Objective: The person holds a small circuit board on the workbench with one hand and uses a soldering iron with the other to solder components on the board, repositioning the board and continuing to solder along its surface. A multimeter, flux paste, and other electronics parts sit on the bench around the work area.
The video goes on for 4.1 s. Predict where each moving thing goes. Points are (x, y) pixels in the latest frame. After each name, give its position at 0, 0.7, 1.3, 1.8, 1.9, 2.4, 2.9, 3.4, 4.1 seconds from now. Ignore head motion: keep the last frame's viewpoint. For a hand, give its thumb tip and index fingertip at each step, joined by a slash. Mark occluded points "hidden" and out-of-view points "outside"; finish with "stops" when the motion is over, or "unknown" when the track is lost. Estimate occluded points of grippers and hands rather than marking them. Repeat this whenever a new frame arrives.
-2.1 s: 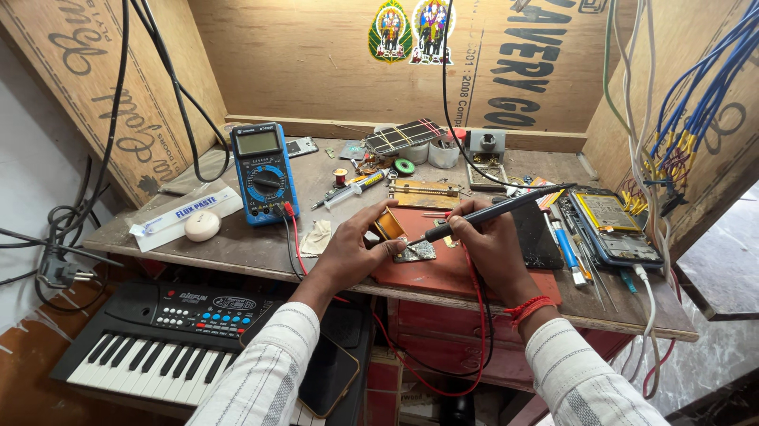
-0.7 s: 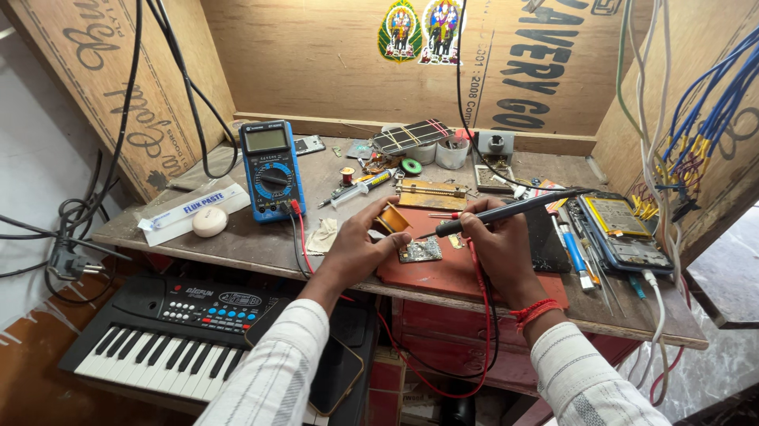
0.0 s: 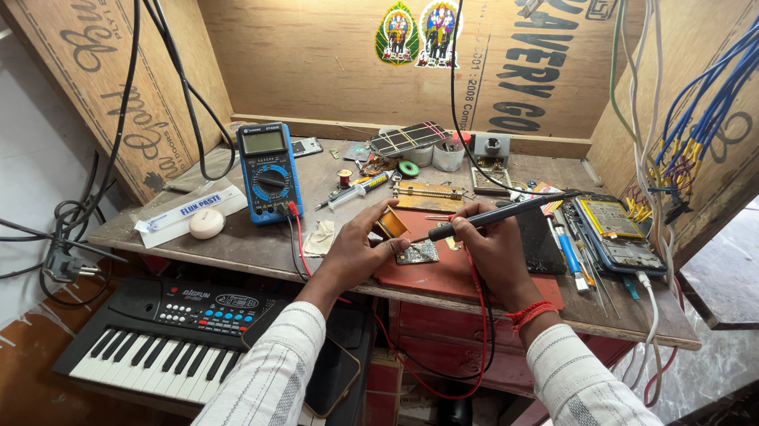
left hand: (411, 244)/(397, 197) (412, 245)/(396, 198) (412, 244)/(396, 197) (411, 240)/(395, 199) (412, 241)/(396, 200) (412, 252)/(400, 208) (411, 263)/(401, 208) stops
right hand: (455, 221)/(455, 222) (455, 222)/(454, 223) (455, 221)/(453, 223) (466, 217)/(462, 217) (467, 217)/(463, 217) (470, 218)/(469, 224) (467, 219)/(466, 224) (462, 219)/(461, 221) (458, 223)/(458, 224)

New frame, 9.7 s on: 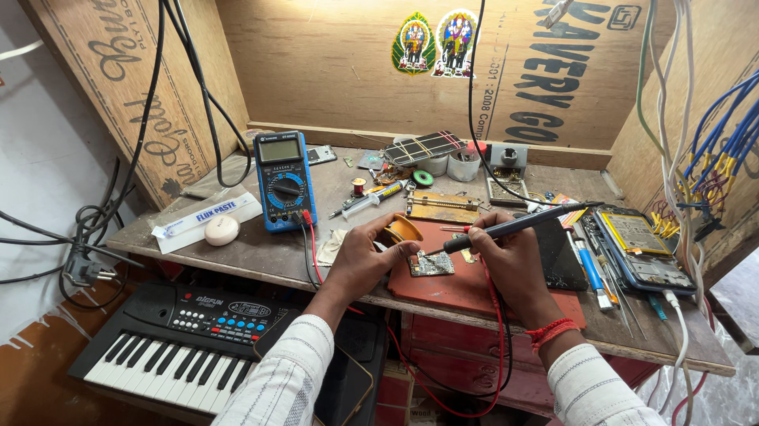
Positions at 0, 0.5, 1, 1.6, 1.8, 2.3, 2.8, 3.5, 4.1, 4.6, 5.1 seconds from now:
black soldering iron: (504, 228) (506, 228) (505, 228) (505, 229) (506, 229) (503, 229) (503, 229) (534, 228) (526, 231) (517, 231) (511, 232)
small circuit board: (432, 264) (431, 264) (433, 264) (431, 263) (432, 263) (431, 263) (431, 263) (432, 263) (425, 265) (416, 267) (417, 266)
right hand: (472, 231)/(472, 233) (474, 230)/(473, 232) (473, 231)/(472, 233) (474, 231)/(472, 233) (472, 230)/(472, 233) (472, 232)/(471, 234) (471, 233)/(471, 234) (498, 228)/(500, 237) (491, 231)/(493, 237) (482, 234)/(483, 238) (473, 231)/(473, 234)

